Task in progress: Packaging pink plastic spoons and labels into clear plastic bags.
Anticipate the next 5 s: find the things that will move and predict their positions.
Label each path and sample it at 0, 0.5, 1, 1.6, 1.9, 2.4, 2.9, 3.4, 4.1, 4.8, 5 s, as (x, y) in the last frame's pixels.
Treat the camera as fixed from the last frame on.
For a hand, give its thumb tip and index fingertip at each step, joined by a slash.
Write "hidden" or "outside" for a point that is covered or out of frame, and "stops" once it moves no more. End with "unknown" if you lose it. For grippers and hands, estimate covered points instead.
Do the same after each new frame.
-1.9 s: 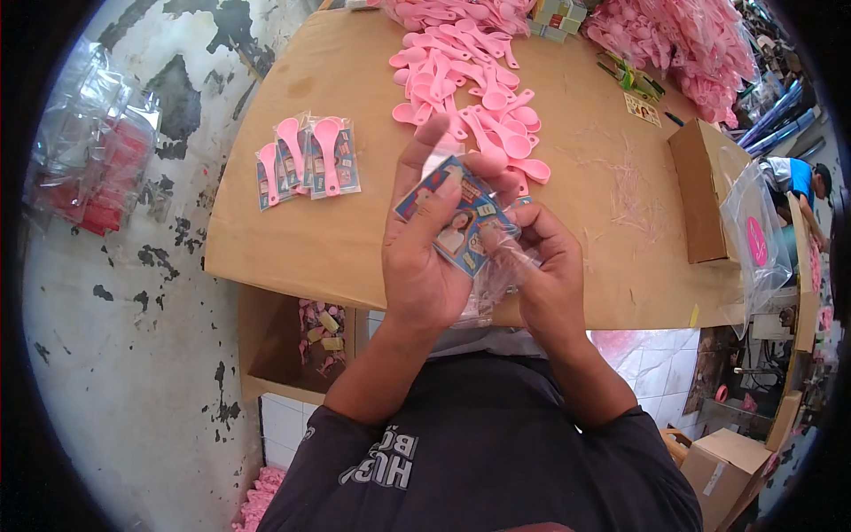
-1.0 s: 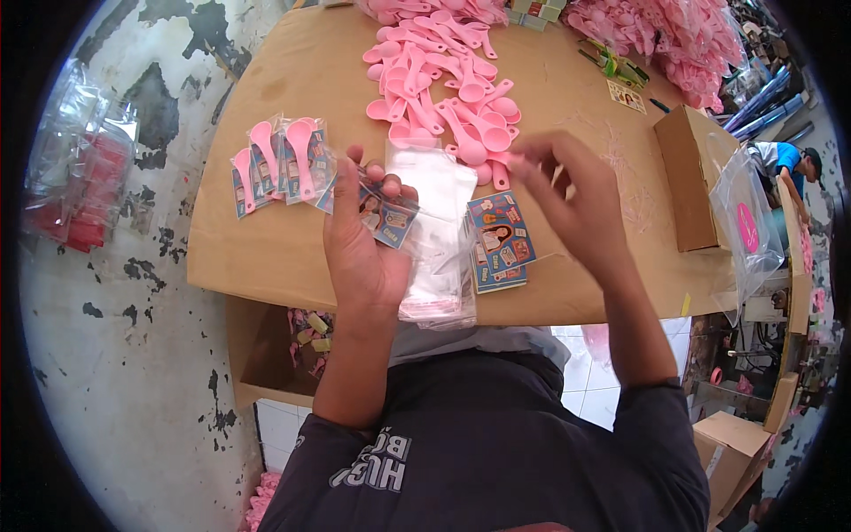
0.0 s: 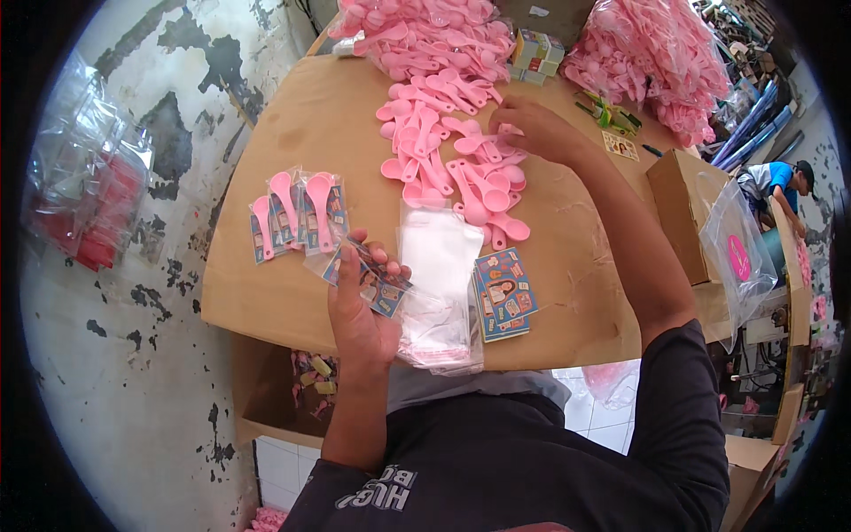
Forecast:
clear plastic bag with blue label card: (368, 279) (373, 292) (353, 261) (429, 276) (438, 279) (457, 277) (506, 294) (509, 322) (504, 320) (509, 321) (511, 328)
pink plastic spoon: hidden (502, 141) (489, 285) (421, 268) (431, 266) (452, 264) (497, 342) (485, 365) (479, 360) hidden hidden
left hand: (340, 247)/(360, 230) (343, 259)/(362, 239) (301, 236)/(319, 203) (376, 237)/(413, 212) (402, 233)/(436, 217) (434, 220)/(478, 205) (496, 270)/(505, 229) (519, 297)/(513, 238) (510, 296)/(506, 235) (511, 306)/(512, 241) (515, 317)/(518, 245)
right hand: (505, 134)/(494, 123) (518, 141)/(519, 130) (517, 301)/(515, 294) (474, 302)/(488, 275) (481, 299)/(499, 268) (524, 288)/(509, 269) (519, 286)/(537, 226) (549, 250)/(564, 204) (539, 251)/(543, 232) (545, 247)/(548, 229) (557, 235)/(565, 219)

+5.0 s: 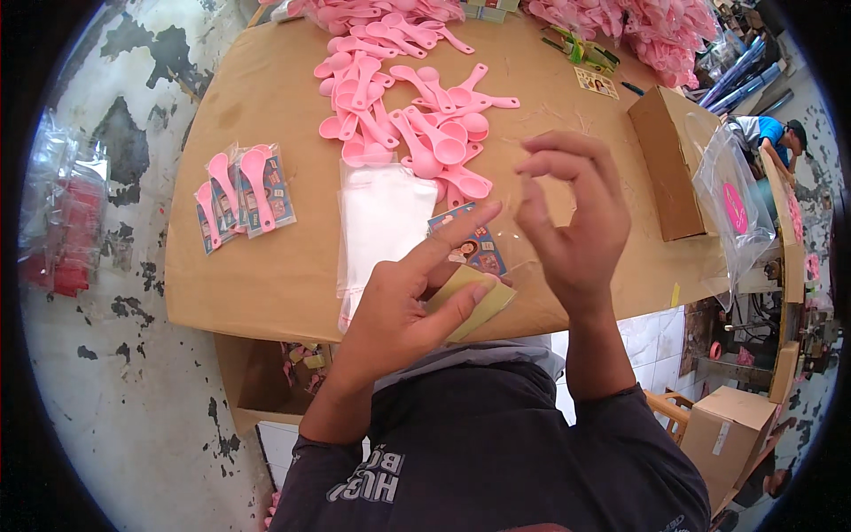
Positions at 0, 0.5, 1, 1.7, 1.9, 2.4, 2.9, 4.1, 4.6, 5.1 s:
clear plastic bag with blue label card: (473, 298) (465, 289) (473, 302) (461, 292) (461, 292) (470, 298) (472, 300) (425, 267) (440, 253) (456, 259)
left hand: (478, 285)/(474, 198) (467, 266)/(459, 189) (478, 286)/(476, 203) (472, 274)/(469, 195) (469, 273)/(465, 195) (473, 278)/(467, 197) (476, 283)/(475, 200) (420, 237)/(422, 207) (432, 222)/(431, 196) (420, 229)/(426, 197)
right hand: (521, 183)/(529, 163) (506, 206)/(506, 184) (538, 188)/(548, 169) (504, 209)/(506, 181) (509, 207)/(506, 179) (511, 214)/(511, 189) (512, 208)/(516, 192) (641, 160)/(632, 156) (488, 228)/(479, 206) (499, 213)/(483, 200)

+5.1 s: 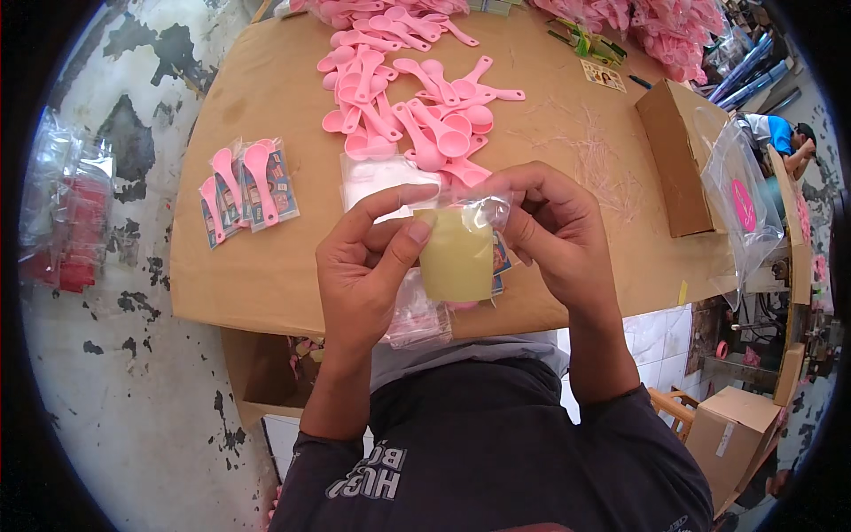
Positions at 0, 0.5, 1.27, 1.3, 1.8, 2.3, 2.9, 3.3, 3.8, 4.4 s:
clear plastic bag with blue label card: (456, 253) (456, 264) (455, 257) (455, 257) (463, 235) (307, 185) (273, 181) (233, 213) (225, 220) (225, 220)
pink plastic spoon: (461, 303) (464, 316) (461, 310) (460, 310) (383, 219) (314, 133) (278, 167) (238, 208) (222, 220) (222, 220)
clear plastic bag: hidden hidden hidden hidden hidden hidden hidden hidden (387, 241) (354, 212)
bagged pink spoon with label: (266, 184) (266, 184) (266, 184) (266, 184) (266, 184) (266, 184) (257, 150) (242, 169) (229, 177) (229, 177)
bagged pink spoon with label: (229, 181) (229, 181) (229, 181) (229, 181) (229, 181) (229, 181) (221, 161) (211, 160) (204, 170) (204, 170)
bagged pink spoon with label: (214, 210) (214, 210) (214, 210) (214, 210) (214, 210) (214, 210) (214, 210) (192, 192) (189, 202) (189, 202)
left hand: (421, 223)/(427, 190) (404, 230)/(417, 219) (425, 222)/(418, 189) (425, 220)/(416, 183) (445, 240)/(448, 210) (299, 208)/(286, 190) (288, 193)/(276, 163) (248, 222)/(241, 195) (286, 225)/(279, 220) (336, 225)/(332, 233)
right hand: (501, 205)/(484, 193) (501, 221)/(480, 218) (495, 237)/(482, 233) (488, 237)/(480, 232) (490, 224)/(511, 162) (631, 223)/(612, 181) (659, 170)/(636, 158) (700, 167)/(680, 175) (558, 195)/(558, 184) (593, 314)/(583, 312)

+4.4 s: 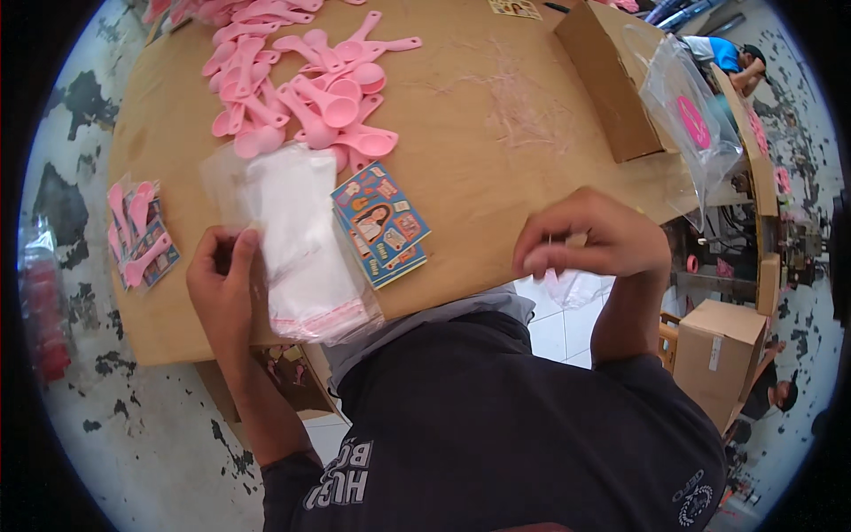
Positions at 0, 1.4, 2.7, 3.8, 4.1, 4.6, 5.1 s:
clear plastic bag: (259, 213) (279, 221) (220, 228) (200, 232) (194, 231) (197, 234) (216, 224)
blue printed label card: (380, 218) (366, 180) (343, 235) (328, 170) (333, 239) (323, 243) (313, 230)
left hand: (248, 230)/(247, 240) (273, 243)/(274, 240) (222, 217)/(215, 194) (235, 225)/(204, 188) (225, 221)/(191, 188) (231, 223)/(197, 187) (245, 219)/(220, 182)
right hand: (537, 265)/(527, 263) (380, 187)/(375, 166) (370, 240)/(363, 226) (349, 174)/(337, 161) (355, 232)/(344, 218) (337, 239)/(330, 226) (329, 233)/(322, 219)

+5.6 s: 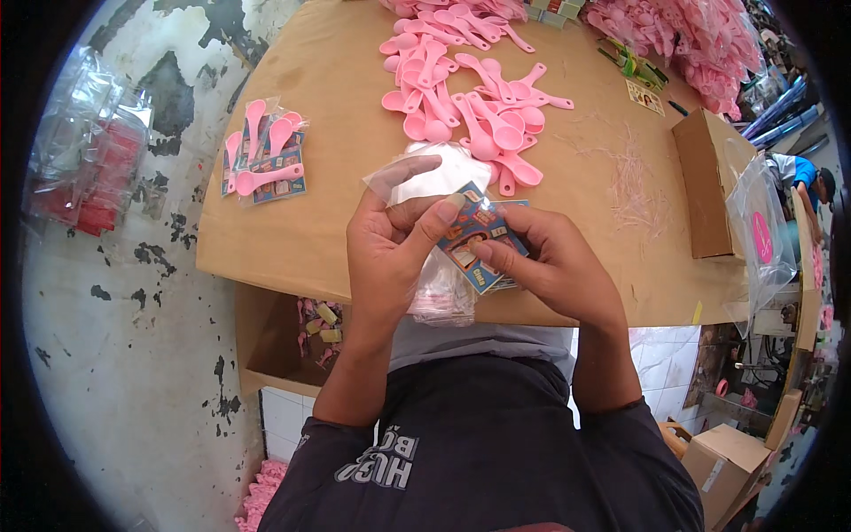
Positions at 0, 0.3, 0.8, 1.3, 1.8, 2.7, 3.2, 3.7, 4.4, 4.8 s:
clear plastic bag: (419, 193) (408, 189) (434, 204) (453, 254) (450, 268) (353, 225) (330, 242) (325, 243) (310, 250) (305, 247)
blue printed label card: (479, 237) (467, 216) (445, 209) (462, 257) (444, 263) (353, 226) (333, 243) (330, 246) (310, 250) (303, 246)
left hand: (451, 199)/(430, 156) (442, 189)/(415, 146) (476, 220)/(445, 155) (410, 198)/(390, 126) (428, 226)/(435, 169) (333, 191)/(361, 171) (311, 216)/(340, 192) (318, 224)/(343, 199) (292, 230)/(316, 208) (274, 232)/(294, 200)
right hand: (479, 244)/(475, 241) (502, 225)/(501, 215) (495, 216)/(482, 197) (483, 250)/(479, 245) (472, 261)/(477, 252) (473, 299)/(465, 293) (517, 37)/(517, 24) (465, 37)/(468, 19) (523, 65)/(532, 61) (538, 75)/(546, 71)

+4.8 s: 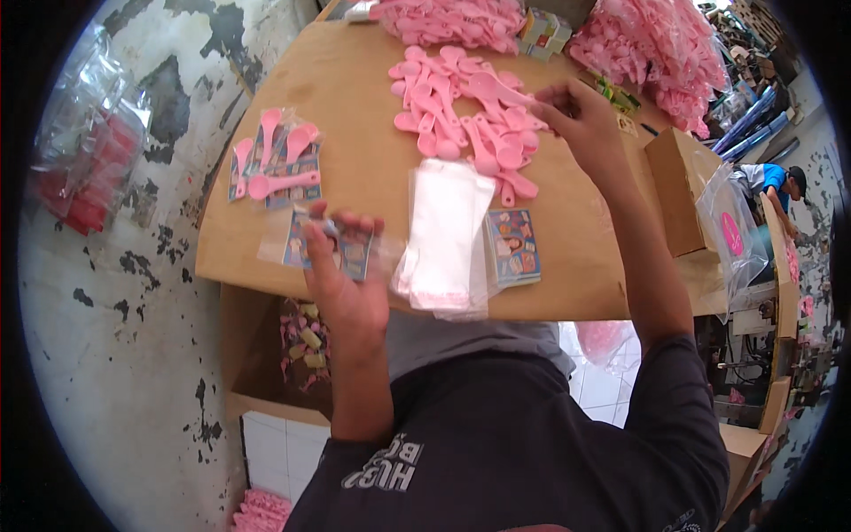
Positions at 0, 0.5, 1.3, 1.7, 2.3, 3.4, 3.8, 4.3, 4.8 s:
clear plastic bag: (330, 246) (388, 222) (473, 214) (474, 215) (545, 266) (536, 275) (531, 278) (525, 263) (512, 236)
blue printed label card: (328, 245) (388, 221) (473, 215) (472, 214) (545, 266) (535, 282) (531, 283) (524, 267) (511, 247)
pink plastic spoon: (505, 93) (470, 249) (470, 194) (466, 195) (537, 313) (517, 318) (510, 316) (510, 302) (512, 283)
left hand: (303, 228)/(320, 201) (360, 201)/(383, 169) (475, 180)/(504, 172) (462, 168)/(503, 156) (513, 215)/(528, 191) (541, 259)/(533, 201) (538, 265)/(532, 203) (535, 241)/(525, 201) (511, 221)/(510, 200)
right hand: (538, 105)/(544, 102) (519, 267)/(516, 257) (508, 248)/(528, 207) (562, 262)/(564, 244) (559, 257)/(573, 201) (566, 219)/(577, 201) (564, 218)/(569, 199) (650, 186)/(656, 181) (547, 227)/(541, 211)

